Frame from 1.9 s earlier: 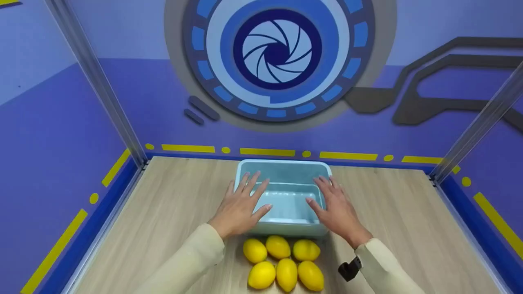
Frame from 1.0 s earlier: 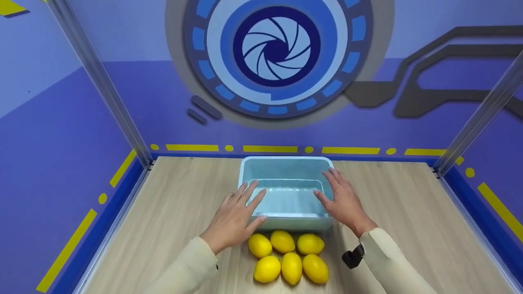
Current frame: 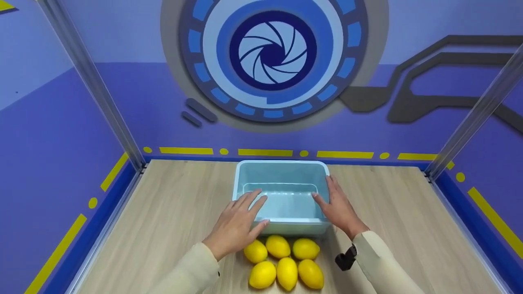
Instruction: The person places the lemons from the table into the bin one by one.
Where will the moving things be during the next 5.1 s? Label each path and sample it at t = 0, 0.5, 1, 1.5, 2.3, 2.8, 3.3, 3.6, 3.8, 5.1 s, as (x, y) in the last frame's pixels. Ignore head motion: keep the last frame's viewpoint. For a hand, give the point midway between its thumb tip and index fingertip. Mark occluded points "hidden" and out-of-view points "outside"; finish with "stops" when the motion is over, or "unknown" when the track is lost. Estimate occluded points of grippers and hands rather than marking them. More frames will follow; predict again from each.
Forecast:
left hand: (271, 211) (272, 212) (272, 215) (268, 221) (271, 229) (270, 228) (267, 229) (268, 231) (268, 234) (271, 252)
right hand: (322, 187) (324, 187) (328, 188) (331, 190) (333, 193) (330, 194) (328, 195) stops

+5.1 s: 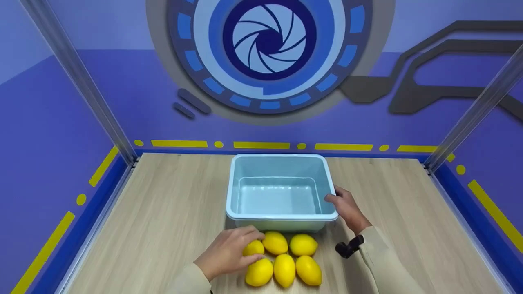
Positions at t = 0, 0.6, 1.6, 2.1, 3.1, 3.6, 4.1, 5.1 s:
left hand: (268, 250) (267, 260) (270, 271) (271, 273) (271, 273) (273, 275) (270, 279) (277, 286)

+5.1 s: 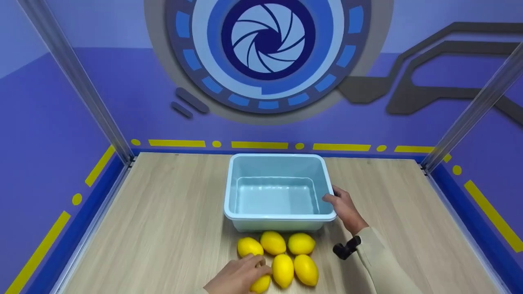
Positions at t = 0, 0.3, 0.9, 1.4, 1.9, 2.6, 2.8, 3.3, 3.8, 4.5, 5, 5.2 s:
yellow lemon: (258, 280) (258, 280) (260, 281) (259, 280) (259, 280) (259, 274) (259, 272) (259, 271) (259, 270) (259, 267) stops
left hand: (275, 286) (275, 286) (276, 287) (276, 286) (276, 286) (272, 277) (271, 275) (272, 274) (272, 273) (271, 270) stops

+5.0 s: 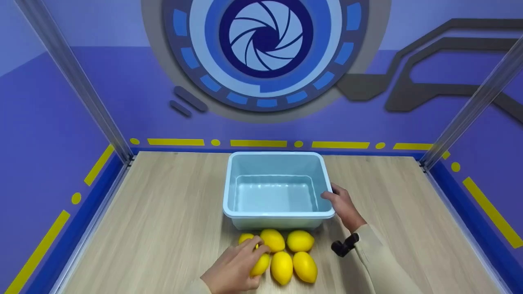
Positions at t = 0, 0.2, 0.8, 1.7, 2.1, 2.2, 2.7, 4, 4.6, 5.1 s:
yellow lemon: (257, 263) (257, 262) (257, 260) (257, 258) (259, 259) (259, 259) (259, 256) (260, 250) stops
left hand: (268, 265) (267, 265) (267, 264) (267, 262) (268, 263) (268, 263) (269, 259) (271, 253) (273, 249) (274, 248)

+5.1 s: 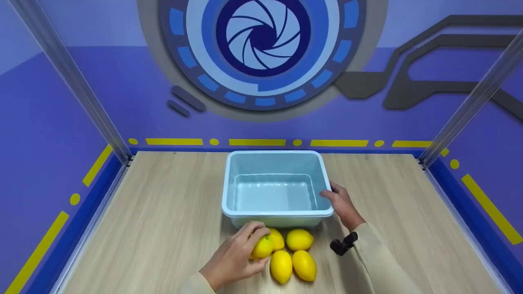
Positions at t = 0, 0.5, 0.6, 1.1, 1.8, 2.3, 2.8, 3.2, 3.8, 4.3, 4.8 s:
yellow lemon: (261, 246) (262, 242) (261, 241) (260, 238) (251, 225) (250, 219) (251, 216) stops
left hand: (273, 247) (272, 244) (271, 244) (271, 241) (261, 228) (259, 222) (260, 219) (258, 218) (258, 218) (260, 218) (263, 218)

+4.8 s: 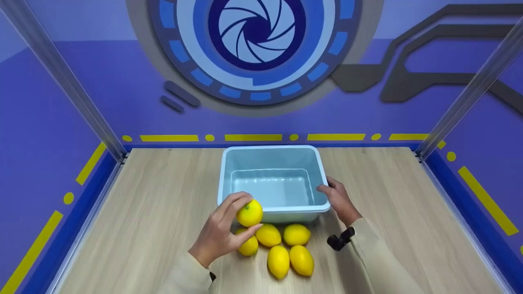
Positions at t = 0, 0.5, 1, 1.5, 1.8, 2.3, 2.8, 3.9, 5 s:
yellow lemon: (249, 212) (249, 211) (248, 206) (249, 203) (249, 200) (249, 197) (248, 194) (247, 188) (246, 185)
left hand: (259, 215) (259, 213) (257, 210) (259, 206) (258, 202) (259, 199) (259, 195) (257, 188) (257, 184)

